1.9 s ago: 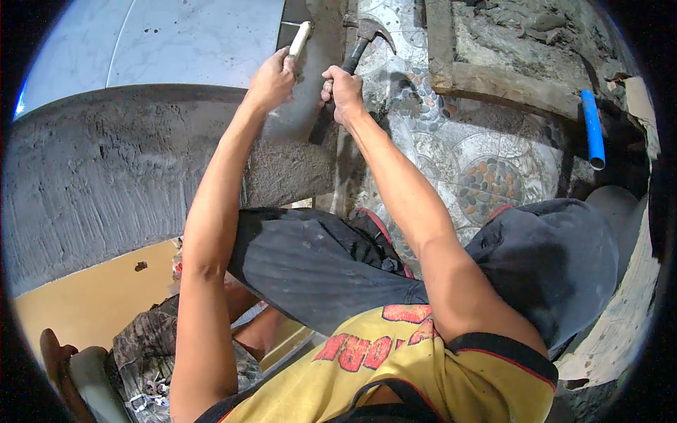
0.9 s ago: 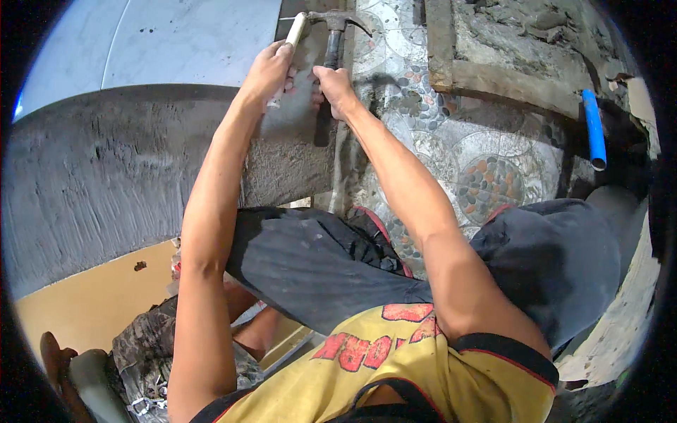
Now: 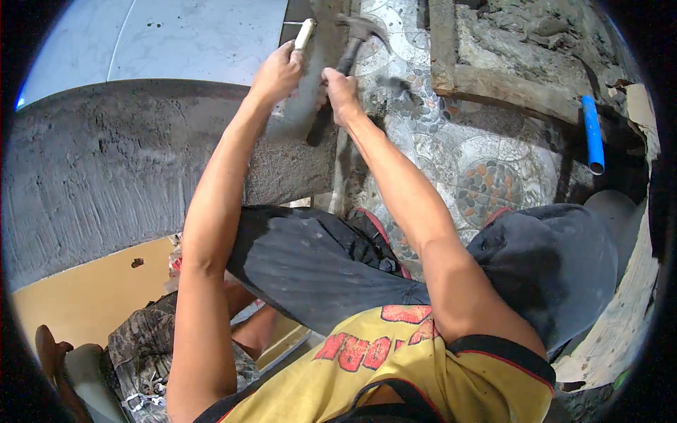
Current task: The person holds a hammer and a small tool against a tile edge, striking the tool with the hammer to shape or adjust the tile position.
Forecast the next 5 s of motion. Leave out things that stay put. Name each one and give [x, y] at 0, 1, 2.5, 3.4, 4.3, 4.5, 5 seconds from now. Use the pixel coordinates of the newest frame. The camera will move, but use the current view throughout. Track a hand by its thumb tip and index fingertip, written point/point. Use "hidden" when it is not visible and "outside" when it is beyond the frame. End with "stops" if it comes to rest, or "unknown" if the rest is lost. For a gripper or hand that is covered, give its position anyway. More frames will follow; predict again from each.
claw hammer with black grip: [343, 69] [339, 69] [346, 73] [332, 73] [351, 58] [359, 61] [357, 66]
white-handled tool with metal pin: [294, 58] [292, 65] [290, 59] [293, 61] [315, 91] [324, 91] [325, 89]
left hand: [302, 49]/[302, 45] [304, 57]/[306, 50] [296, 48]/[293, 45] [300, 50]/[294, 42] [324, 77]/[320, 65] [277, 24]/[284, 15] [286, 21]/[290, 21]
right hand: [322, 71]/[321, 79] [321, 73]/[324, 81] [324, 74]/[330, 84] [317, 72]/[318, 82] [330, 48]/[329, 63] [336, 52]/[335, 60] [339, 53]/[335, 63]

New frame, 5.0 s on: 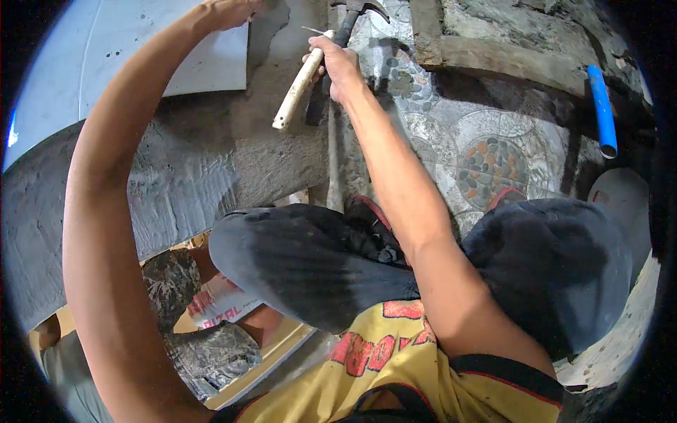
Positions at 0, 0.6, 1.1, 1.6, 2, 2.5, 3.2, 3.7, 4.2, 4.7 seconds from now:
claw hammer with black grip: [335, 50] [343, 30] [337, 31] [333, 38] [316, 58] [319, 57] [318, 65] [311, 65] [306, 64] [319, 59]
white-handled tool with metal pin: [304, 78] [311, 58] [259, 45] [258, 52] [266, 62] [266, 64] [260, 62] [262, 58] [254, 65] [265, 60]
left hand: [256, 14]/[261, 12] [312, 64]/[305, 47] [266, 47]/[263, 44] [263, 54]/[253, 48] [271, 55]/[271, 61] [275, 58]/[264, 63] [271, 61]/[264, 59] [272, 56]/[266, 58] [261, 58]/[253, 48] [275, 55]/[266, 45]
right hand: [314, 38]/[311, 49] [315, 27]/[319, 40] [321, 13]/[317, 36] [313, 32]/[314, 50] [296, 58]/[301, 75] [300, 57]/[301, 71] [304, 55]/[305, 70] [291, 55]/[295, 66] [288, 61]/[292, 70] [299, 53]/[300, 63]

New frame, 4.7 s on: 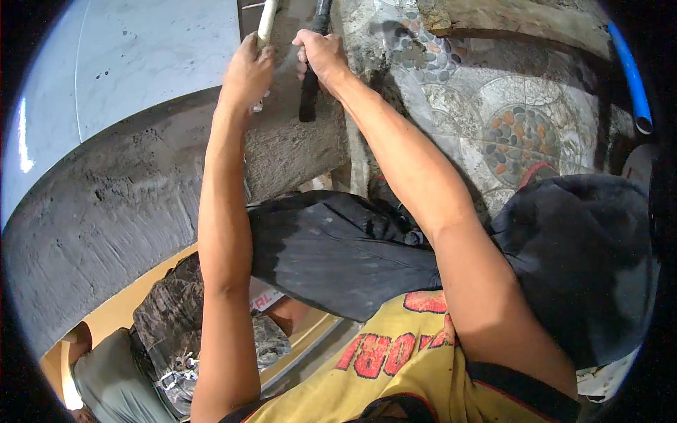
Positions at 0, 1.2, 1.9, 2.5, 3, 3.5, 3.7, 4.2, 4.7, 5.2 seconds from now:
claw hammer with black grip: [317, 39] [308, 54] [308, 51] [329, 43] [303, 56] [318, 58] [324, 60] [313, 59] [307, 64] [321, 52]
white-handled tool with metal pin: [261, 49] [258, 53] [257, 52] [258, 54] [249, 56] [252, 61] [255, 62] [257, 59] [250, 65] [256, 70]
left hand: [270, 42]/[261, 33] [267, 45]/[259, 41] [266, 43]/[263, 41] [262, 51]/[253, 37] [254, 48]/[244, 35] [263, 52]/[261, 49] [265, 50]/[260, 47] [266, 46]/[262, 47] [257, 54]/[257, 53] [262, 54]/[267, 49]
right hand: [295, 36]/[298, 45] [292, 48]/[293, 57] [288, 51]/[293, 60] [308, 43]/[314, 52] [284, 54]/[287, 64] [299, 56]/[306, 64] [303, 57]/[311, 65] [292, 57]/[292, 65] [287, 61]/[290, 69] [303, 55]/[308, 64]

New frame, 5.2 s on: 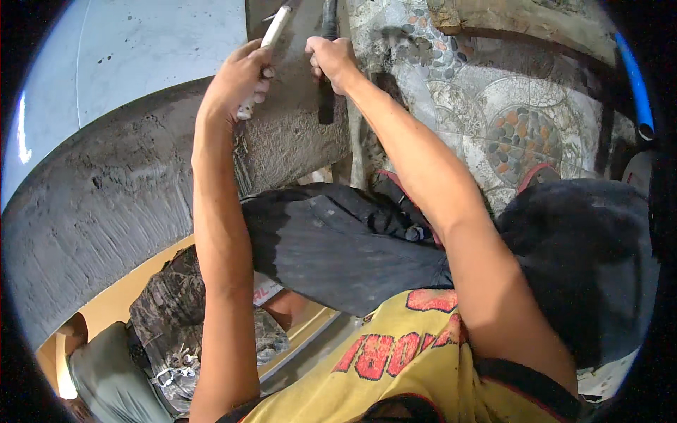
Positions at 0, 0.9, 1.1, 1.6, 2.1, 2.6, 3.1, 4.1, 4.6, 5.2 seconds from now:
claw hammer with black grip: [328, 43] [318, 46] [316, 48] [321, 52] [318, 45] [319, 39] [323, 39] [303, 64] [311, 57] [318, 60]
white-handled tool with metal pin: [261, 58] [263, 43] [262, 45] [256, 52] [266, 42] [262, 35] [252, 55] [252, 55] [254, 68] [261, 59]
left hand: [269, 43]/[274, 38] [272, 32]/[269, 28] [272, 32]/[269, 29] [267, 39]/[261, 36] [274, 33]/[267, 33] [270, 21]/[273, 23] [262, 53]/[265, 44] [257, 46]/[252, 33] [261, 57]/[264, 52] [268, 45]/[271, 48]
right hand: [309, 45]/[315, 55] [301, 45]/[306, 52] [299, 43]/[303, 50] [302, 52]/[308, 60] [302, 40]/[308, 47] [298, 37]/[303, 46] [300, 37]/[303, 49] [287, 59]/[287, 72] [295, 59]/[298, 71] [295, 59]/[298, 71]

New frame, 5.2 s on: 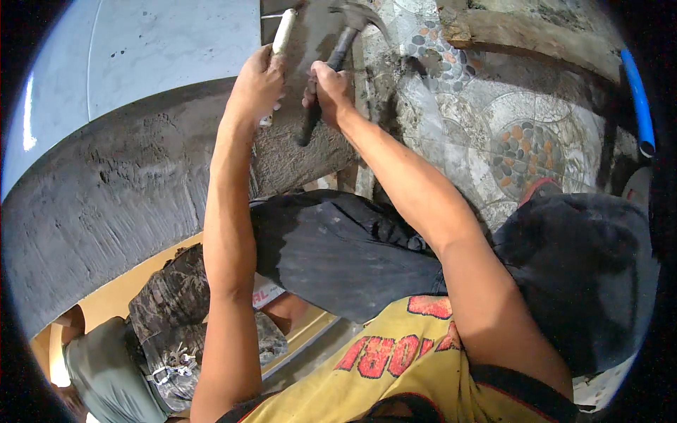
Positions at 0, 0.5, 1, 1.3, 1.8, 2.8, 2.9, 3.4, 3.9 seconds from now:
claw hammer with black grip: [331, 67] [334, 61] [342, 57] [341, 61] [332, 68] [342, 59] [346, 58] [334, 66] [326, 73]
right hand: [308, 65]/[311, 77] [313, 57]/[317, 66] [322, 58]/[326, 69] [322, 61]/[325, 72] [317, 64]/[318, 74] [324, 55]/[331, 67] [325, 56]/[328, 66] [316, 66]/[316, 76] [308, 78]/[309, 86]

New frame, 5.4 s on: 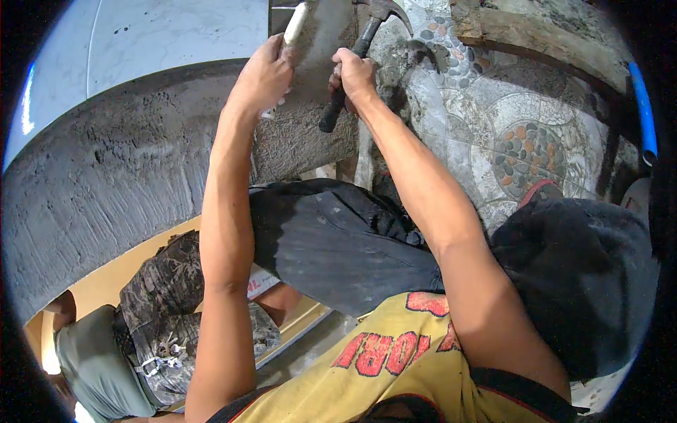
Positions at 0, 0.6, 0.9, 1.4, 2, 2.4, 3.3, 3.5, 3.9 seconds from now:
claw hammer with black grip: [355, 56] [347, 60] [330, 67] [342, 66] [333, 71] [344, 66] [352, 62] [351, 60] [359, 53]
left hand: [294, 43]/[292, 40] [291, 46]/[288, 41] [290, 43]/[290, 40] [290, 56]/[294, 51] [291, 49]/[295, 45] [297, 52]/[299, 48] [297, 43]/[299, 38] [285, 58]/[283, 48] [290, 52]/[293, 45]
right hand: [335, 51]/[339, 62] [325, 56]/[328, 65] [312, 67]/[315, 77] [324, 64]/[325, 75] [314, 76]/[317, 87] [324, 62]/[326, 75] [328, 60]/[329, 71] [324, 67]/[328, 80] [337, 52]/[340, 68]

